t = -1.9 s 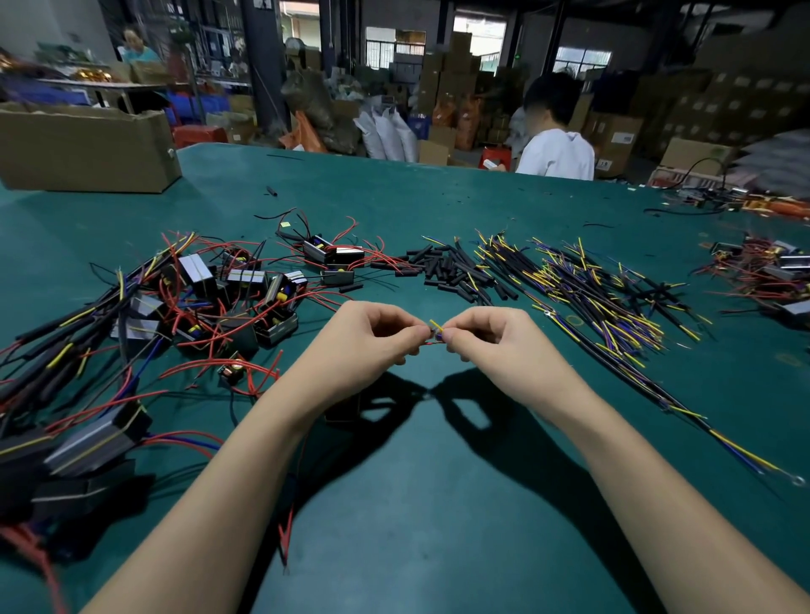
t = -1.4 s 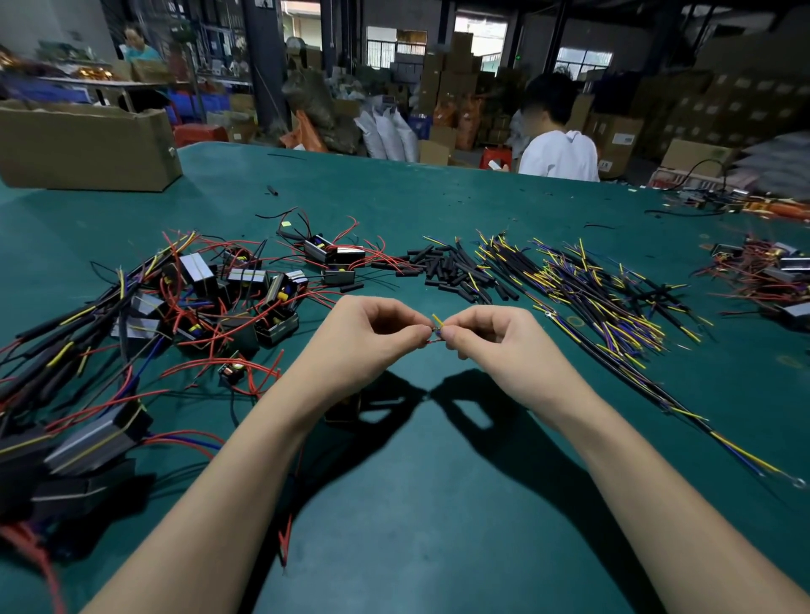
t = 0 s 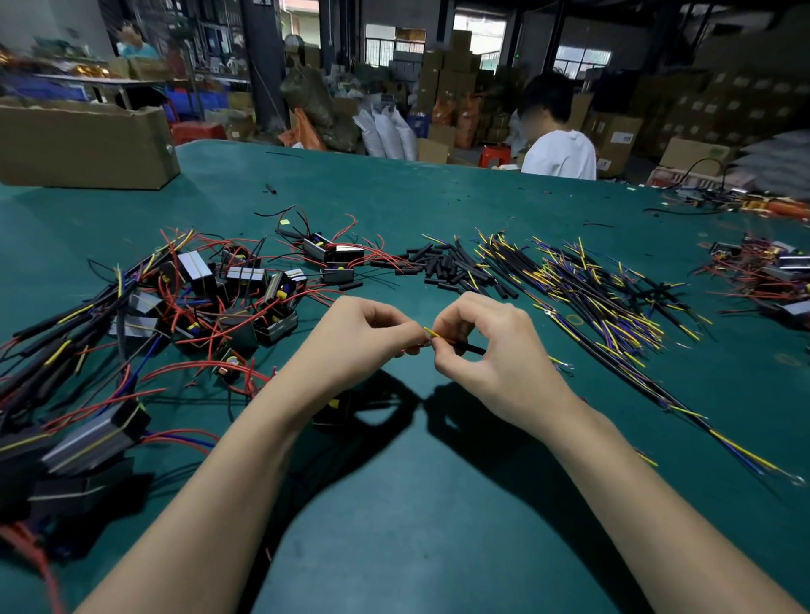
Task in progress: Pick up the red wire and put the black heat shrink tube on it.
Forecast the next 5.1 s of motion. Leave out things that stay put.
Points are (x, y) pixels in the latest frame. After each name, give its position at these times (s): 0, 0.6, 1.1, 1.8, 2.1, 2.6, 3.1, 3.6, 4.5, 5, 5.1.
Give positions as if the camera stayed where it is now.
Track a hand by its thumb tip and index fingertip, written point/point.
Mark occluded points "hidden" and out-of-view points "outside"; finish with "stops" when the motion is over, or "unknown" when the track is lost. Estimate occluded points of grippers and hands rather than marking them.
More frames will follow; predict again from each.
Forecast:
black module with red and black wires: (333, 408) (295, 381) (298, 384) (297, 380) (295, 380) (288, 384) (285, 381) (289, 380) (292, 380) (322, 415) (284, 380)
left hand: (427, 330)/(425, 347) (436, 334)/(437, 332) (435, 332)/(437, 347) (434, 332)/(438, 334) (434, 333)/(438, 338) (429, 339)/(428, 344) (431, 335)/(433, 348) (430, 336)/(433, 344) (437, 326)/(432, 333) (426, 343)/(421, 358) (428, 344)/(430, 354)
right hand: (433, 342)/(436, 345) (443, 340)/(444, 345) (444, 344)/(446, 344) (444, 323)/(445, 343) (436, 338)/(448, 345) (432, 350)/(441, 354) (437, 343)/(438, 353) (438, 339)/(439, 350) (437, 331)/(441, 341) (437, 346)/(438, 349) (436, 341)/(442, 346)

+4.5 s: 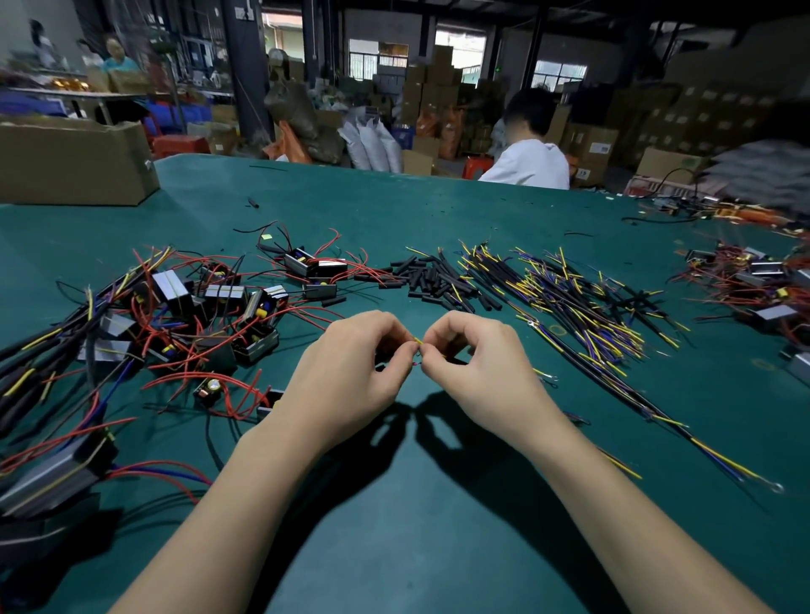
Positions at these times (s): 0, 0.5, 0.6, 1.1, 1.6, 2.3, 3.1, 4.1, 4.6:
black module with red and black wires: (271, 403) (303, 437) (263, 402) (274, 399) (285, 401) (277, 405) (337, 430) (271, 398) (323, 431)
black-sleeved cable with yellow and purple wires: (475, 371) (475, 371) (470, 369) (484, 374) (488, 378) (479, 363) (481, 364) (490, 378) (491, 370)
left hand: (419, 342)/(414, 349) (408, 359)/(404, 375) (411, 360)/(412, 370) (421, 358)/(418, 354) (423, 358)/(427, 354) (423, 356)/(422, 367) (387, 366)/(380, 380) (417, 363)/(423, 365) (417, 355)/(416, 355)
right hand: (419, 347)/(424, 357) (419, 362)/(421, 365) (419, 357)/(425, 362) (429, 352)/(426, 365) (437, 352)/(438, 370) (426, 356)/(430, 362) (431, 346)/(433, 355) (437, 361)/(432, 340) (445, 370)/(449, 351)

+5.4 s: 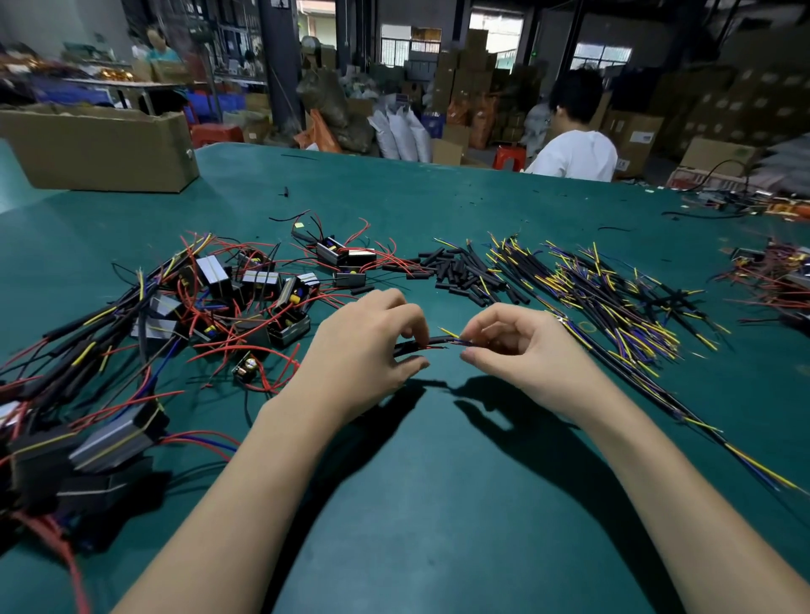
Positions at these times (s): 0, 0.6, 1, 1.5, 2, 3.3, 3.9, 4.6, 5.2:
black module with red and black wires: (322, 395) (299, 381) (297, 384) (295, 386) (299, 385) (300, 388) (302, 392) (302, 394) (309, 383)
black-sleeved cable with yellow and purple wires: (510, 352) (508, 352) (506, 355) (504, 357) (505, 354) (503, 365) (502, 377) (495, 368) (511, 351)
short black heat shrink tube: (409, 348) (406, 350) (404, 351) (436, 346) (440, 340) hidden hidden hidden hidden
left hand: (433, 352)/(426, 336) (436, 328)/(439, 334) (426, 350)/(434, 339) (429, 345)/(436, 345) (437, 337)/(439, 342) (445, 347)/(440, 351) (450, 352)/(444, 357) (438, 337)/(438, 345) (446, 331)/(444, 339)
right hand: (461, 353)/(463, 345) (462, 344)/(460, 342) (450, 351)/(456, 344) (449, 353)/(453, 349) (453, 340)/(454, 342) (444, 350)/(446, 354) (446, 358)/(449, 363) (449, 344)/(450, 346) (451, 336)/(449, 339)

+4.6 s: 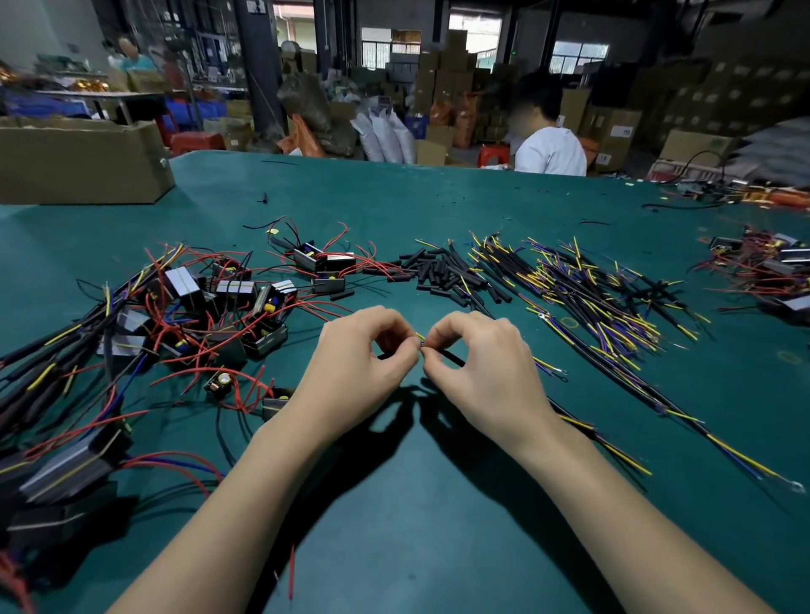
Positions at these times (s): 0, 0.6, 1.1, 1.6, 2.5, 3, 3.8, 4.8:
black module with red and black wires: (276, 406) (282, 395) (278, 403) (292, 397) (282, 400) (282, 398) (276, 401) (324, 429)
black-sleeved cable with yellow and purple wires: (473, 370) (488, 352) (480, 383) (494, 374) (491, 375) (489, 358) (480, 362) (483, 355)
short black heat shrink tube: hidden hidden hidden hidden (424, 385) (420, 379) (412, 384) (407, 381)
left hand: (415, 341)/(415, 349) (422, 335)/(420, 342) (414, 336)/(407, 356) (425, 349)/(426, 354) (422, 352)/(418, 364) (424, 339)/(424, 352) (433, 352)/(426, 362) (408, 345)/(410, 351)
right hand: (426, 348)/(428, 349) (427, 339)/(425, 342) (421, 356)/(424, 354) (438, 356)/(438, 369) (444, 373)/(445, 365) (435, 350)/(428, 357) (438, 355)/(437, 358) (433, 345)/(426, 348)

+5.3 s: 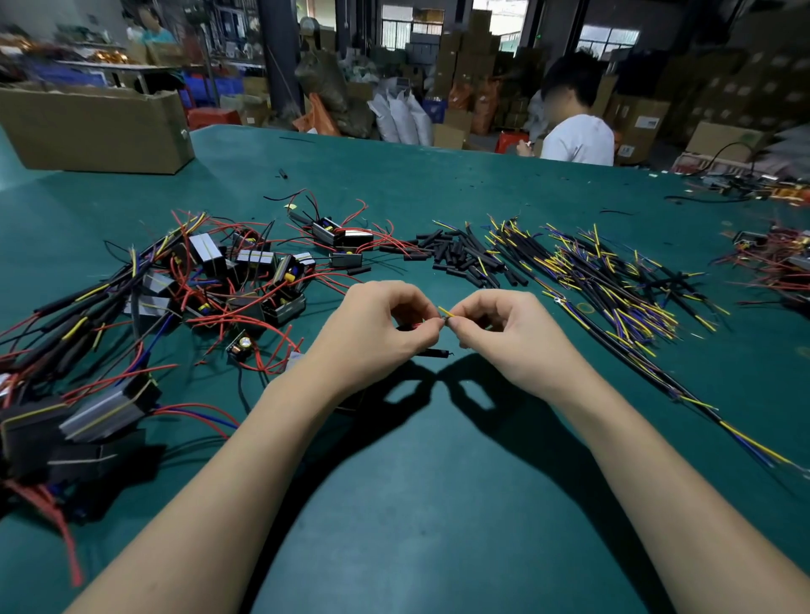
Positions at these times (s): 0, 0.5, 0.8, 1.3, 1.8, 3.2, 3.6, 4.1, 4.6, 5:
black module with red and black wires: (297, 365) (349, 395) (347, 390) (297, 367) stops
black-sleeved cable with yellow and purple wires: (502, 332) (502, 317) (495, 325) (495, 325) (499, 335) (499, 335) (497, 333) (498, 337) (498, 343) (500, 348)
short black heat shrink tube: (432, 353) (433, 375) (424, 347) (430, 350) (438, 356) (429, 358) (428, 354) (430, 360) (436, 358) hidden
left hand: (437, 322)/(440, 327) (436, 306)/(440, 326) (426, 297)/(432, 305) (432, 312)/(436, 321) (443, 323)/(443, 329) (436, 318)/(436, 326) (432, 316)/(442, 321) (438, 316)/(443, 318) (451, 364)/(441, 346) (429, 313)/(434, 314)
right hand: (447, 320)/(445, 329) (460, 285)/(461, 298) (447, 301)/(447, 309) (442, 304)/(444, 320) (446, 310)/(454, 338) (444, 321)/(445, 331) (444, 321)/(447, 329) (446, 317)/(444, 328) (450, 319)/(446, 314) (448, 323)/(444, 331)

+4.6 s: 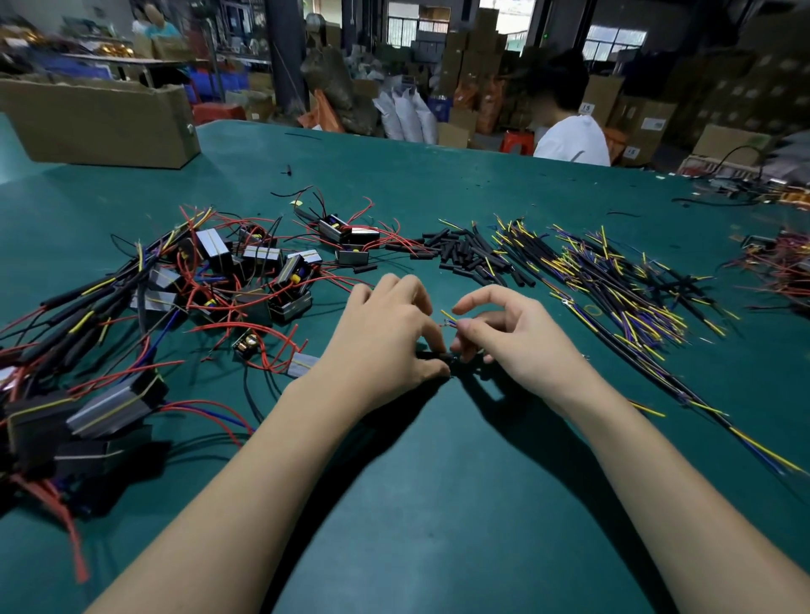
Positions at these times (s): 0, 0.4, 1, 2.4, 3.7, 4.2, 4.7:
black module with red and black wires: (302, 366) (301, 368) (301, 369) (345, 396) (344, 407) stops
left hand: (458, 365)/(449, 346) (437, 313)/(442, 314) (443, 322)/(440, 319) (442, 312)/(435, 323) (448, 325)/(445, 327) (446, 317)/(437, 334) (443, 327)/(444, 316)
right hand: (458, 320)/(454, 314) (456, 324)/(451, 331) (461, 316)/(454, 328) (449, 314)/(443, 325) (448, 322)/(451, 326) (446, 331)/(452, 329) (448, 321)/(451, 326)

